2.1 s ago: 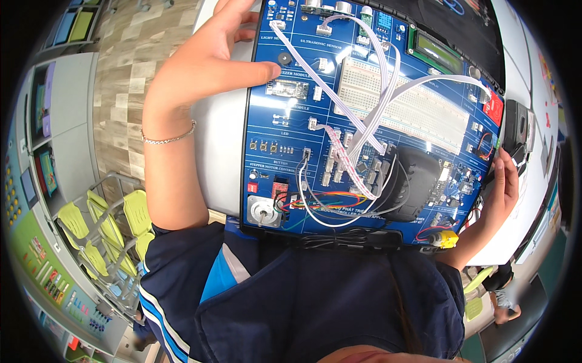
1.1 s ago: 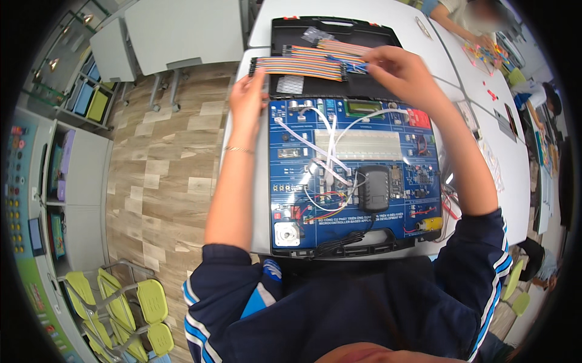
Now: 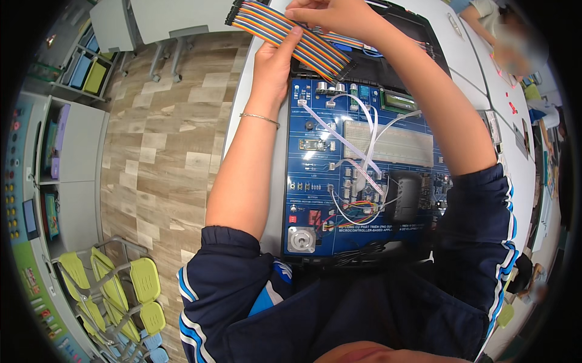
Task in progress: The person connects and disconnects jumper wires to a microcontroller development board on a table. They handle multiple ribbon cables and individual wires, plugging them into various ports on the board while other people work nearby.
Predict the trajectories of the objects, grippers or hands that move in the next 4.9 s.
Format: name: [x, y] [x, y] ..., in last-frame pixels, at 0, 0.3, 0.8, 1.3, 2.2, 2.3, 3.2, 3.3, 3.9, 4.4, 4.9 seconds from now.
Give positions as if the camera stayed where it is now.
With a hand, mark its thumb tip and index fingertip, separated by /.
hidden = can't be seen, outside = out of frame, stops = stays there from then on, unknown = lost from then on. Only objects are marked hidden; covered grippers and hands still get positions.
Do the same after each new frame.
wide rainbow ribbon cable: [291, 38] [298, 42] [294, 44] [295, 46] [301, 47] [302, 47] [300, 42] [296, 42] [310, 45] [318, 45] [342, 47]
blue-green jumper wire strand: hidden hidden hidden hidden hidden hidden [322, 22] [342, 22] [447, 74] [394, 50] [365, 57]
left hand: [297, 28]/[300, 24] [293, 29]/[293, 22] [257, 21]/[260, 16] [257, 21]/[263, 18] [269, 22]/[265, 14] [270, 22]/[266, 14] [251, 24]/[252, 24] [249, 26]/[251, 25] [282, 26]/[279, 28] [295, 31]/[257, 32] [341, 52]/[342, 40]
right hand: [289, 16]/[294, 15] [283, 17]/[289, 16] [269, 18]/[267, 14] [262, 17]/[268, 19] [264, 14]/[265, 18] [265, 14]/[267, 17] [349, 13]/[342, 14] [384, 15]/[375, 16] [483, 40]/[472, 35] [389, 54]/[378, 47] [358, 61]/[353, 56]

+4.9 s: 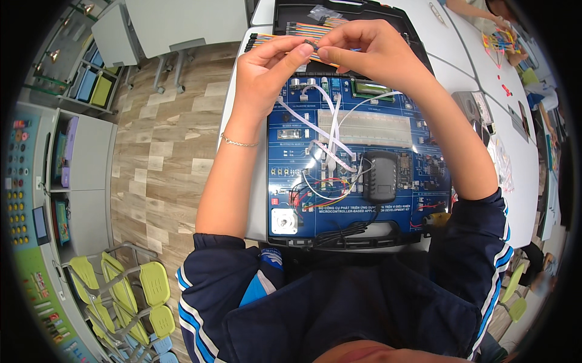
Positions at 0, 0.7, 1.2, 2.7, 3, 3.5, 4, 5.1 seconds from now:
blue-green jumper wire strand: [327, 51] [328, 50] [318, 35] [363, 77] [346, 94] [340, 99] [338, 104] [355, 104]
left hand: [304, 50]/[306, 39] [300, 42]/[306, 43] [287, 30]/[298, 31] [215, 38]/[235, 37] stops
right hand: [320, 55]/[318, 51] [319, 49]/[312, 37] [315, 36]/[310, 25] [333, 105]/[329, 101] [337, 102]/[328, 100] [330, 105]/[329, 102] [328, 106]/[330, 105] [328, 103]/[347, 104]

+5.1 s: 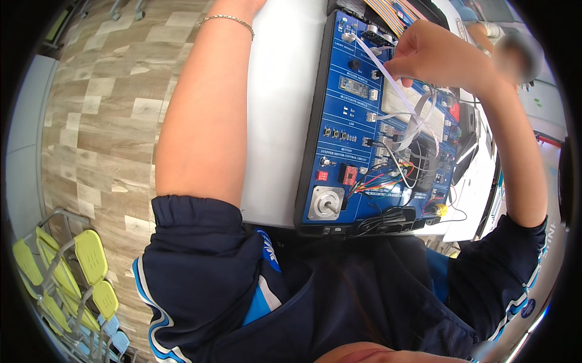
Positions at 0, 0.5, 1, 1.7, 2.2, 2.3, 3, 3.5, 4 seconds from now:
blue-green jumper wire strand: [427, 86] [427, 85] [429, 88] [429, 89] [439, 92] [439, 92] [471, 77] [477, 61] [478, 43]

